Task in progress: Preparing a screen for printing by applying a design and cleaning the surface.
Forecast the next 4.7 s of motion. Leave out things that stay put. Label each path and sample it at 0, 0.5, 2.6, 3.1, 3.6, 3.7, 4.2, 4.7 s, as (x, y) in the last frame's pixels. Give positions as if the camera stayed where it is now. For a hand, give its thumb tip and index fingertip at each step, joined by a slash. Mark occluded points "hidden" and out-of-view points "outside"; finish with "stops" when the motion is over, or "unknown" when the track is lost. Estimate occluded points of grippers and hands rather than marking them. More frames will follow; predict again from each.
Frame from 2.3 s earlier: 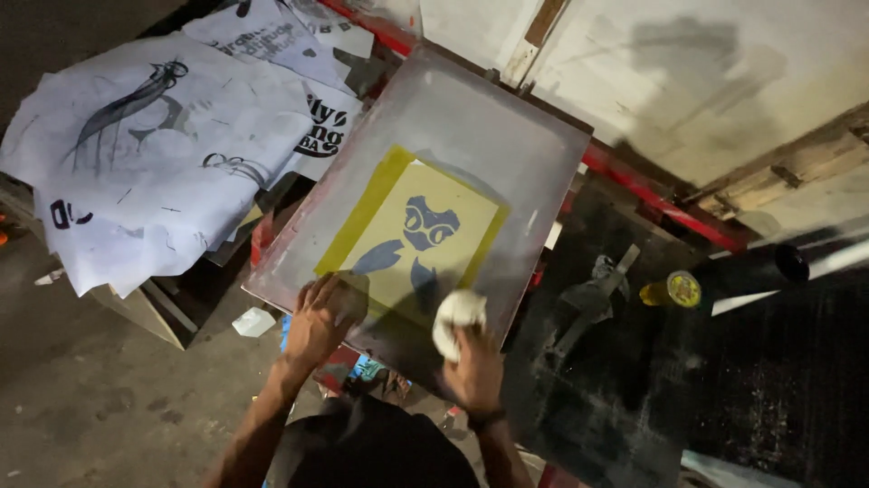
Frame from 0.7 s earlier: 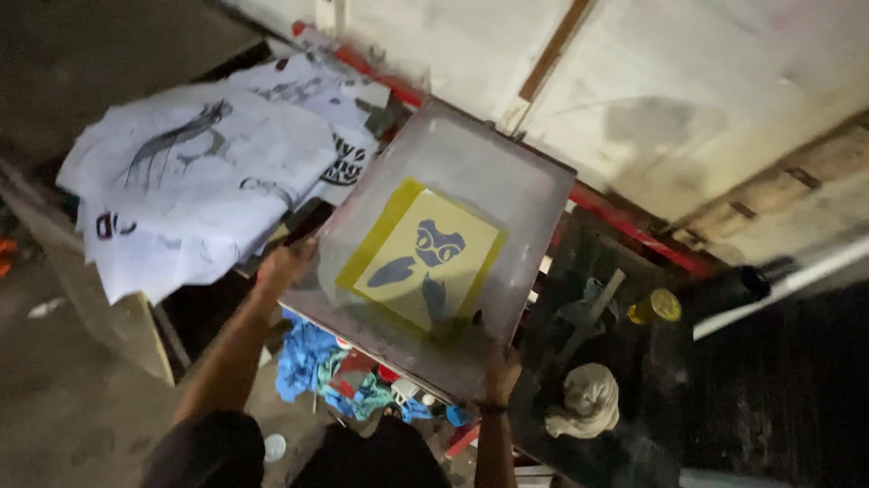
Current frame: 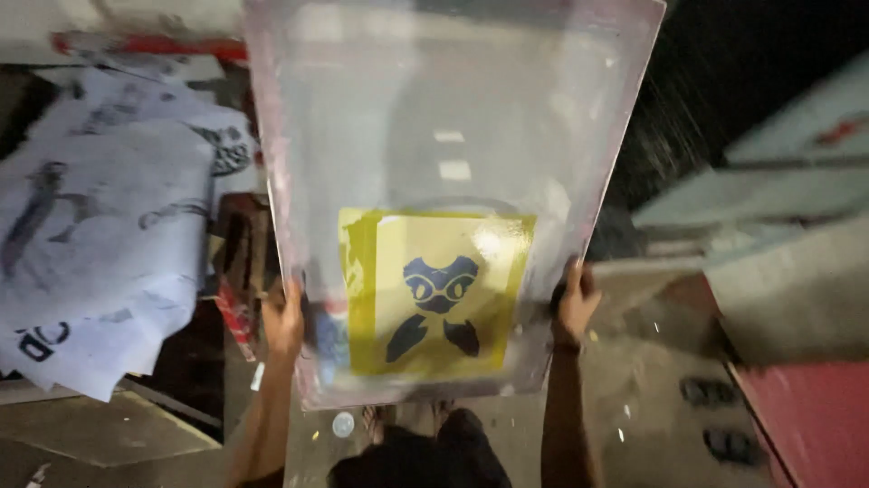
printing screen with cat stencil: (441, 197) (608, 374) hidden hidden (814, 376) (803, 365) (664, 324) (625, 307)
thin brown board: hidden hidden (608, 301) (602, 324) (593, 377) (590, 388) (568, 421) (581, 424)
left hand: (289, 273)/(291, 275) (492, 286)/(479, 287) (625, 292)/(616, 281) (628, 304)/(632, 311) (627, 378)/(617, 363) (623, 383)/(618, 366) (598, 415)/(604, 423) (613, 418)/(613, 422)
right hand: (575, 263)/(566, 272) (793, 417)/(798, 410) unknown

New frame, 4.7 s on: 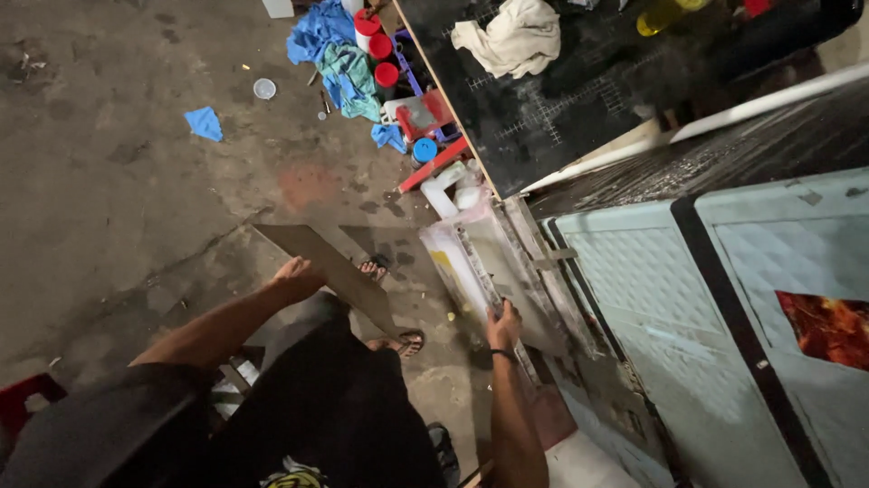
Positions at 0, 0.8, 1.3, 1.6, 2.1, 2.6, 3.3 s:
printing screen with cat stencil: (471, 282) (494, 261) (494, 261) (494, 261) (494, 261) (494, 261) hidden
thin brown board: (330, 275) (407, 289) (452, 290) (459, 283) (462, 268) (462, 268) hidden
left hand: (330, 276)/(324, 276) (413, 297)/(409, 293) (470, 287)/(466, 290) (472, 264)/(462, 268) (429, 333)/(450, 304) (299, 154)/(343, 165) outside
right hand: (488, 307)/(502, 302) (450, 417)/(468, 428) (461, 476)/(478, 482) (469, 478)/(485, 481) (472, 409)/(491, 402) (273, 203)/(266, 184) outside

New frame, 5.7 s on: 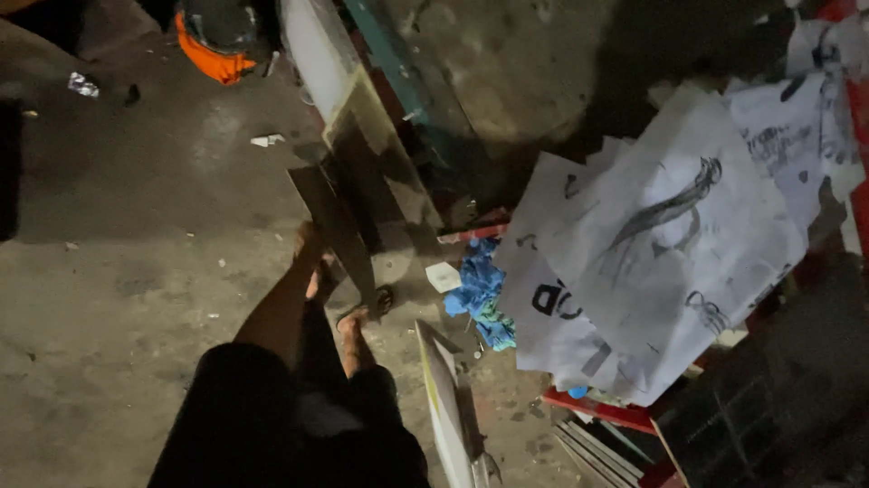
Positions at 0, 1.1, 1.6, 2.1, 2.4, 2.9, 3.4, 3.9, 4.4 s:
stained brown board with pale edges: (337, 237) (430, 226) (430, 226) (430, 226) hidden hidden hidden hidden hidden
printing screen with plain yellow square: hidden hidden outside outside outside (805, 431) (824, 438) stops
left hand: (329, 219)/(331, 229) (441, 431)/(454, 411) outside outside/(685, 482) (725, 389)/(708, 392) (775, 343)/(718, 351) (734, 351)/(711, 347) outside outside

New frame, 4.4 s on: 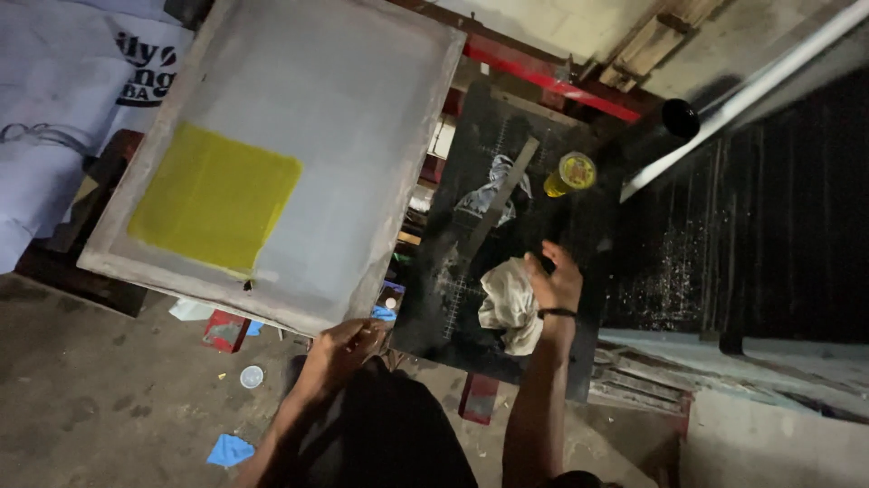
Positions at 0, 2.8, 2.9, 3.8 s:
white paper with small black logo: hidden (671, 175) (483, 196) (146, 246)
left hand: (379, 335)/(380, 324) (361, 278)/(384, 268) (335, 259)/(378, 232) (55, 258)/(111, 244)
right hand: (524, 257)/(539, 244) (636, 259)/(646, 273) (456, 292)/(447, 291) (203, 223)/(201, 224)

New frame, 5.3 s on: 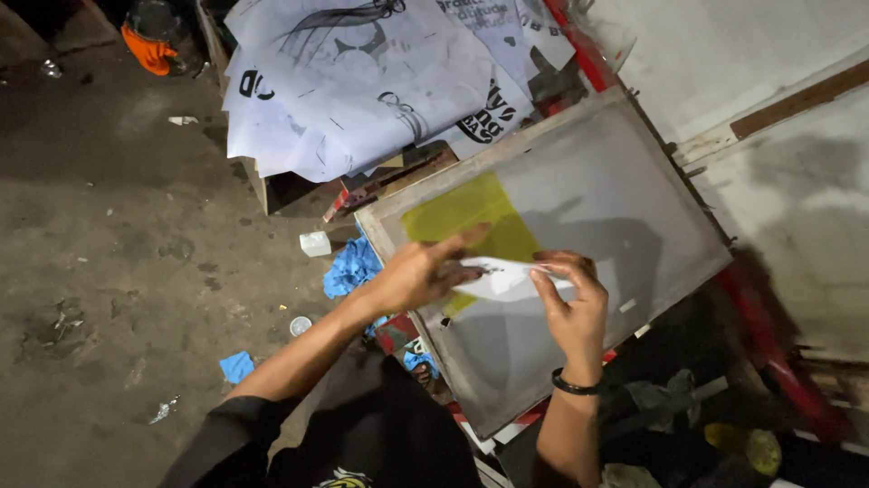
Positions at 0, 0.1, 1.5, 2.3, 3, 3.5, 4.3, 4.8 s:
white paper with small black logo: (505, 278) (507, 273) (607, 249) (544, 256) (541, 258) (556, 265) stops
left hand: (474, 274)/(486, 226) (458, 266)/(468, 226) (285, 199)/(287, 195) (349, 220)/(351, 223) (354, 227)/(356, 228) stops
right hand: (531, 272)/(540, 266) (544, 271)/(552, 266) (641, 279)/(651, 292) (586, 281)/(595, 284) (579, 283)/(588, 285) (589, 291)/(598, 290) stops

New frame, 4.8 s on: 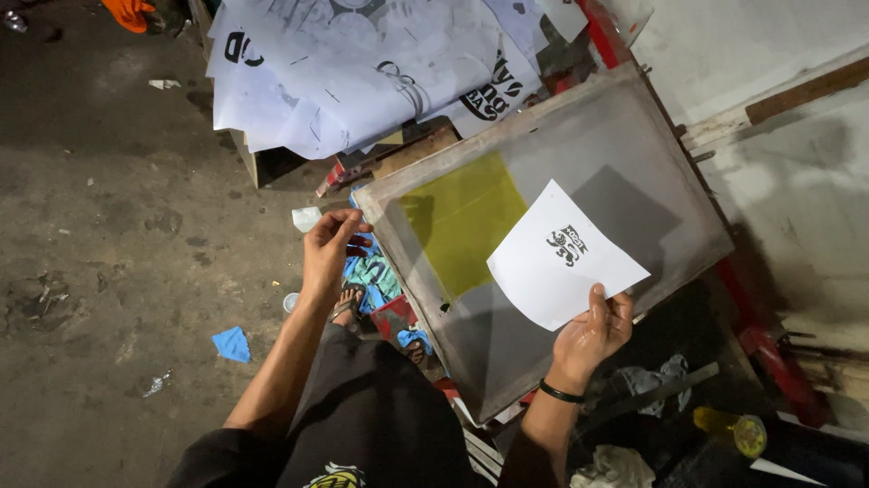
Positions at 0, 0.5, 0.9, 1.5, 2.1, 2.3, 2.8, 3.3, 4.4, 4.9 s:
white paper with small black logo: (562, 255) (563, 256) (560, 256) (564, 261) (568, 264) (573, 266) stops
right hand: (595, 282)/(604, 280) (598, 287)/(604, 286) (592, 284)/(601, 281) (598, 294)/(605, 293) (603, 295)/(610, 292) (604, 295)/(612, 292) (607, 296)/(616, 294) (605, 294)/(616, 292) (606, 298)/(616, 295) (607, 303)/(617, 299)

